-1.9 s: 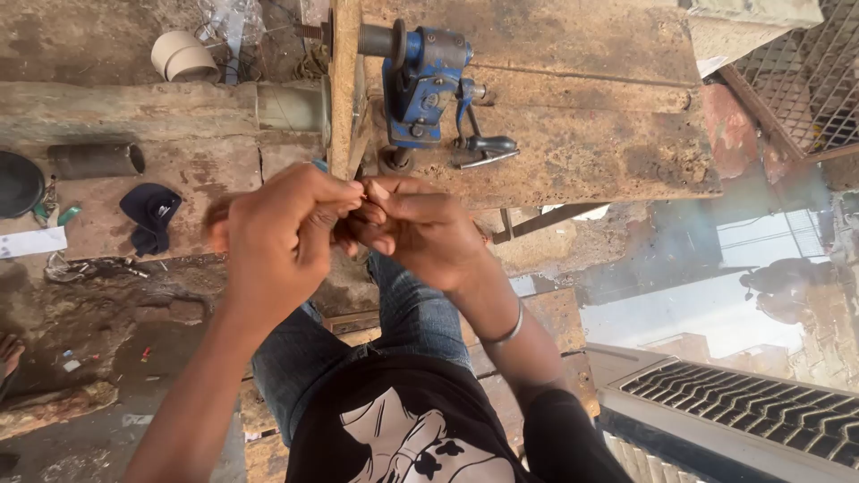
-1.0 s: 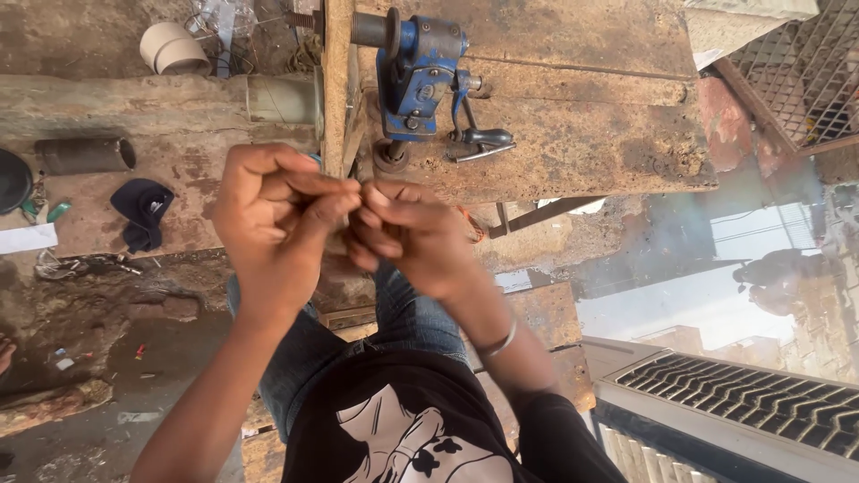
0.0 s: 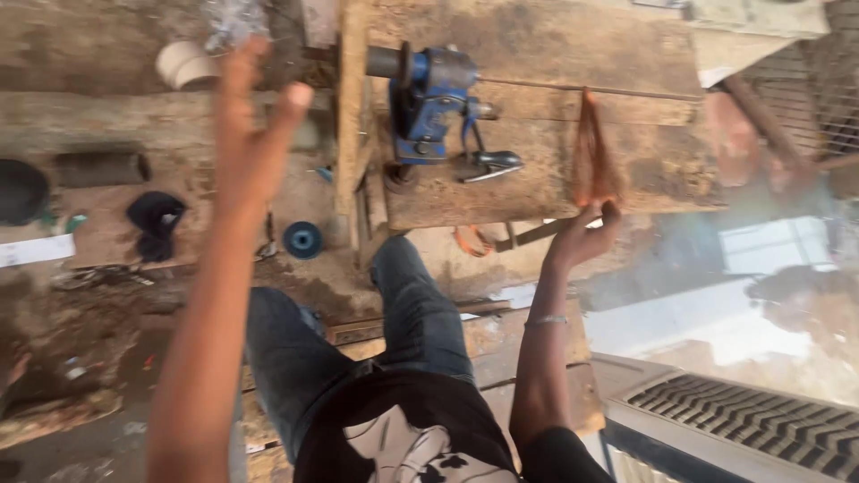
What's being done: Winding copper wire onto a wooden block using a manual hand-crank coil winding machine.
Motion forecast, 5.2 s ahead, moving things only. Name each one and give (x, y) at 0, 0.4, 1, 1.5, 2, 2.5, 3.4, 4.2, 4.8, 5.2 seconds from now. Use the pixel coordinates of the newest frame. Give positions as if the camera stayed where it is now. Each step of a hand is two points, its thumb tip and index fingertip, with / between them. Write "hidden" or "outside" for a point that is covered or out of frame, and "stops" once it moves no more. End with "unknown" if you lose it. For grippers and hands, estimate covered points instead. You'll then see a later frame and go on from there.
copper wire coil: hidden hidden hidden (303, 32) (304, 58) (301, 66) (306, 57) (303, 56) (302, 53) (303, 64)
blue crank with black handle: (491, 158) (490, 149) (488, 154) (527, 95) (494, 42) (477, 112) (519, 34) (499, 169) (472, 103) (497, 183)
left hand: (300, 95)/(259, 41) (271, 191)/(292, 193) (318, 275)/(339, 293) (323, 267)/(337, 290) (320, 270)/(335, 290) (321, 266)/(336, 284) (322, 268)/(335, 287) (320, 265)/(335, 279) stops
right hand: (591, 195)/(602, 194) (463, 156)/(475, 130) (482, 150)/(482, 119) (535, 35)/(527, 56) outside/(506, 12) (473, 101)/(472, 94) outside (505, 153)/(506, 150) (468, 98)/(466, 64) (491, 173)/(496, 155)

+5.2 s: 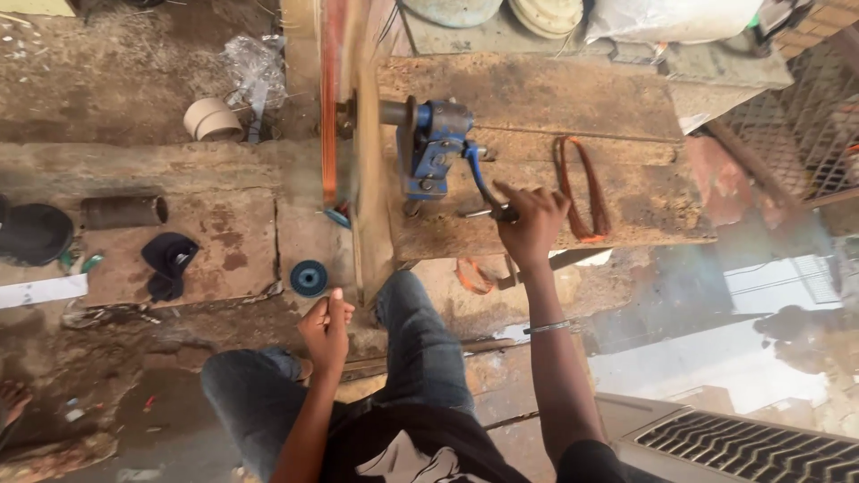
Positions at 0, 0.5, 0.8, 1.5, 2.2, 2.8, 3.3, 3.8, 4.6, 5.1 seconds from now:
copper wire coil: (329, 114) (331, 96) (328, 102) (332, 111) stops
blue crank with black handle: (499, 209) (483, 107) (475, 190) (480, 115) (521, 123) (480, 205) (498, 85) (488, 212) (471, 184) (509, 84)
right hand: (494, 206)/(498, 191) (484, 108)/(486, 69) (461, 198)/(473, 189) (475, 109)/(470, 90) (520, 95)/(521, 92) (464, 209)/(479, 210) (494, 74)/(500, 57) (477, 210)/(493, 213) (452, 199)/(471, 197) (499, 69)/(502, 66)

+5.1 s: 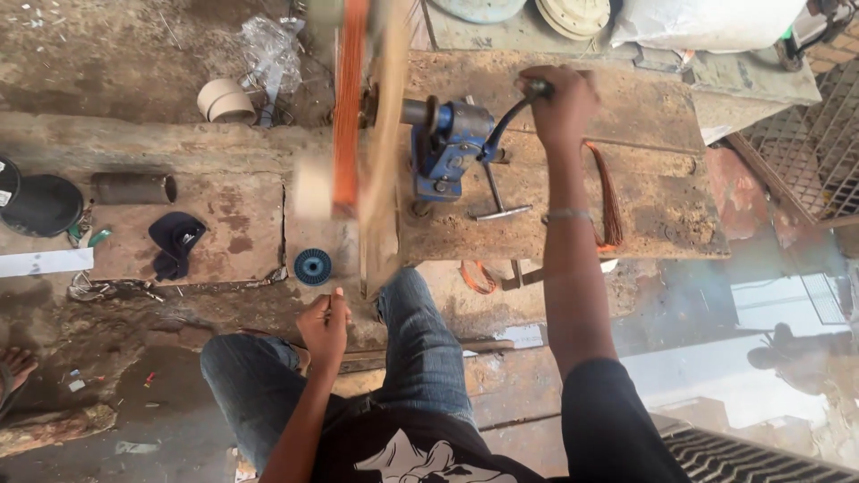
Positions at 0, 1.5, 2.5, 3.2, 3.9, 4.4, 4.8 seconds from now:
copper wire coil: (348, 107) (342, 104) (342, 106) (344, 109) (351, 115) (359, 121) (354, 84)
blue crank with black handle: (532, 91) (506, 221) (531, 189) (492, 219) (498, 149) (488, 169) (493, 177)
wooden winding arm with cylindrical formers: (388, 110) (381, 109) (379, 111) (383, 113) (392, 117) (420, 133) (389, 118)
left hand: (338, 291)/(347, 314) (335, 282)/(343, 304) (337, 287)/(344, 311) (339, 289)/(345, 315) (338, 282)/(334, 316) (350, 239)/(345, 274) (345, 260)/(364, 277)
right hand: (523, 75)/(526, 72) (504, 206)/(512, 218) (526, 170)/(534, 184) (480, 230)/(490, 223) (482, 127)/(488, 121) (481, 183)/(488, 177) (503, 77)/(543, 58)

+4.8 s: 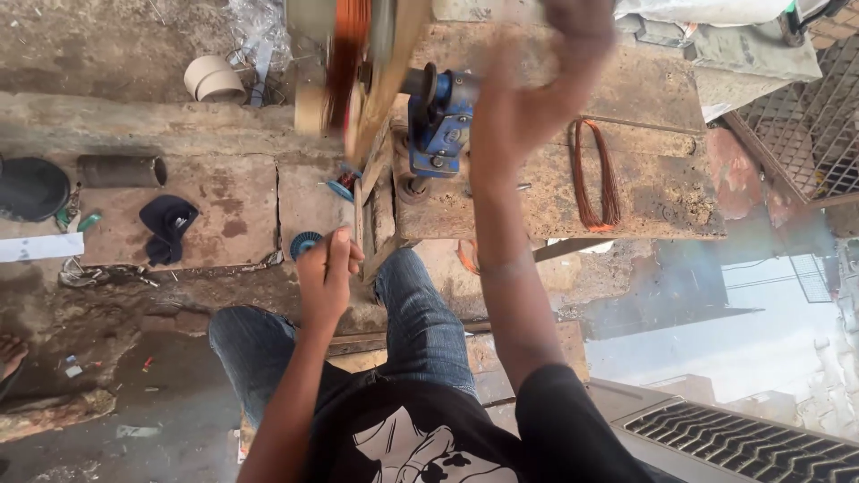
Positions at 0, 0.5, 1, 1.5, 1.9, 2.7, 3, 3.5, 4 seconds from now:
copper wire coil: (349, 47) (348, 104) (347, 64) hidden hidden hidden hidden (368, 81) (368, 81)
blue crank with black handle: (494, 149) (511, 165) stops
wooden winding arm with cylindrical formers: (389, 74) (401, 106) (400, 77) hidden hidden hidden (401, 56) stops
left hand: (343, 233)/(362, 251) (329, 154)/(309, 110) (362, 82)/(363, 76) (313, 39)/(322, 13) (294, 78)/(315, 57) (301, 59)/(308, 16) (336, 73)/(301, 37) (344, 114)/(307, 131) (455, 279)/(413, 214)
right hand: (509, 29)/(551, 7) (418, 151)/(421, 134) (307, 226)/(269, 225) (359, 58)/(353, 23) (332, 47)/(326, 47) (332, 77)/(334, 86) (355, 100)/(365, 90) (500, 298)/(478, 306) (456, 284)/(461, 271)

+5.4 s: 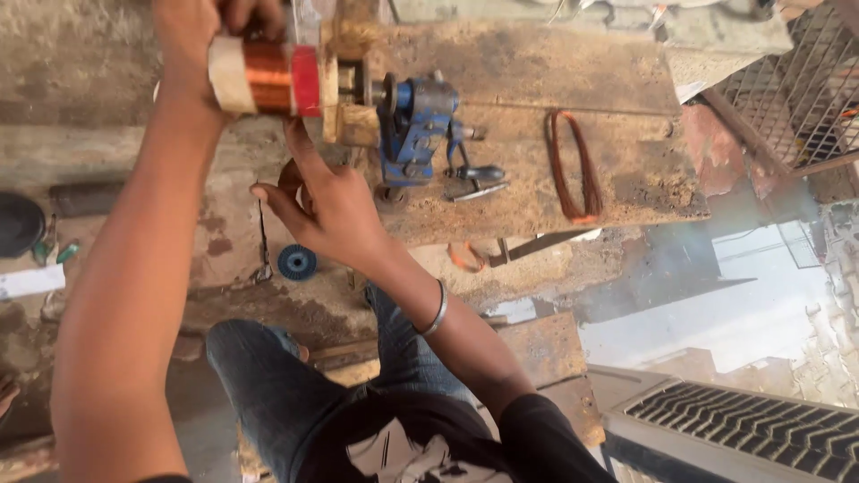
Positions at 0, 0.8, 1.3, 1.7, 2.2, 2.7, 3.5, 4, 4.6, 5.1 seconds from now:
copper wire coil: (267, 75) (263, 82) (271, 75) (236, 64) (216, 166) (254, 227) (317, 274) (353, 300) (346, 286) (331, 286)
wooden winding arm with cylindrical formers: (349, 87) (349, 87) (349, 87) (349, 87) (347, 100) stops
left hand: outside/(255, 12) (272, 121)/(280, 101) (273, 23)/(293, 35) outside/(231, 18) (56, 124)/(125, 164) (200, 203)/(237, 248) (311, 272)/(305, 268) (320, 244)/(319, 247) (303, 239)/(334, 218) (313, 241)/(328, 235)
right hand: (262, 188)/(296, 103) (257, 124)/(265, 160) (261, 105)/(273, 152) (245, 107)/(249, 124) (293, 200)/(339, 132) (255, 233)/(258, 231) (333, 264)/(312, 246) (333, 225)/(339, 226) (362, 209)/(350, 213) (352, 218)/(356, 207)

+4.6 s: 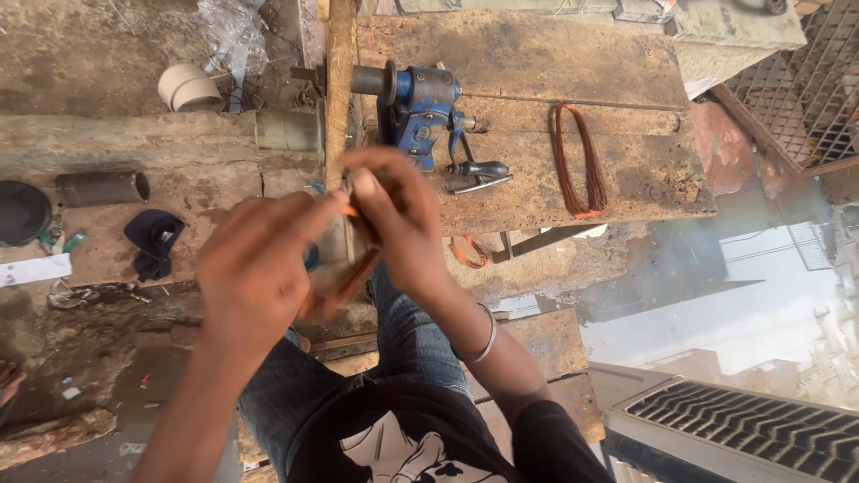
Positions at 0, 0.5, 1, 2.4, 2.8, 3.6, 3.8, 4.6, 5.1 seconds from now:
copper wire coil: (344, 268) (329, 269) (326, 284) (584, 147) stops
blue crank with black handle: (481, 169) (481, 169) (481, 169) (466, 170) (477, 190) (506, 53) (475, 73) (519, 96) (465, 141)
thin copper wire coil: hidden hidden hidden hidden hidden (296, 99) (295, 82) (305, 82) (296, 87)
left hand: (299, 217)/(331, 197) (310, 221)/(325, 214) (312, 216)/(307, 219) (269, 130)/(286, 153) (308, 274)/(323, 290) (318, 282)/(332, 295) (320, 277)/(333, 291) (325, 275)/(336, 292) (323, 269)/(334, 285)
right hand: (360, 188)/(347, 192) (349, 196)/(354, 186) (327, 230)/(342, 208) (436, 186)/(461, 183) (480, 192)/(482, 193) (500, 13)/outside (480, 65)/(484, 4) (521, 63)/(516, 42) (447, 154)/(462, 149)

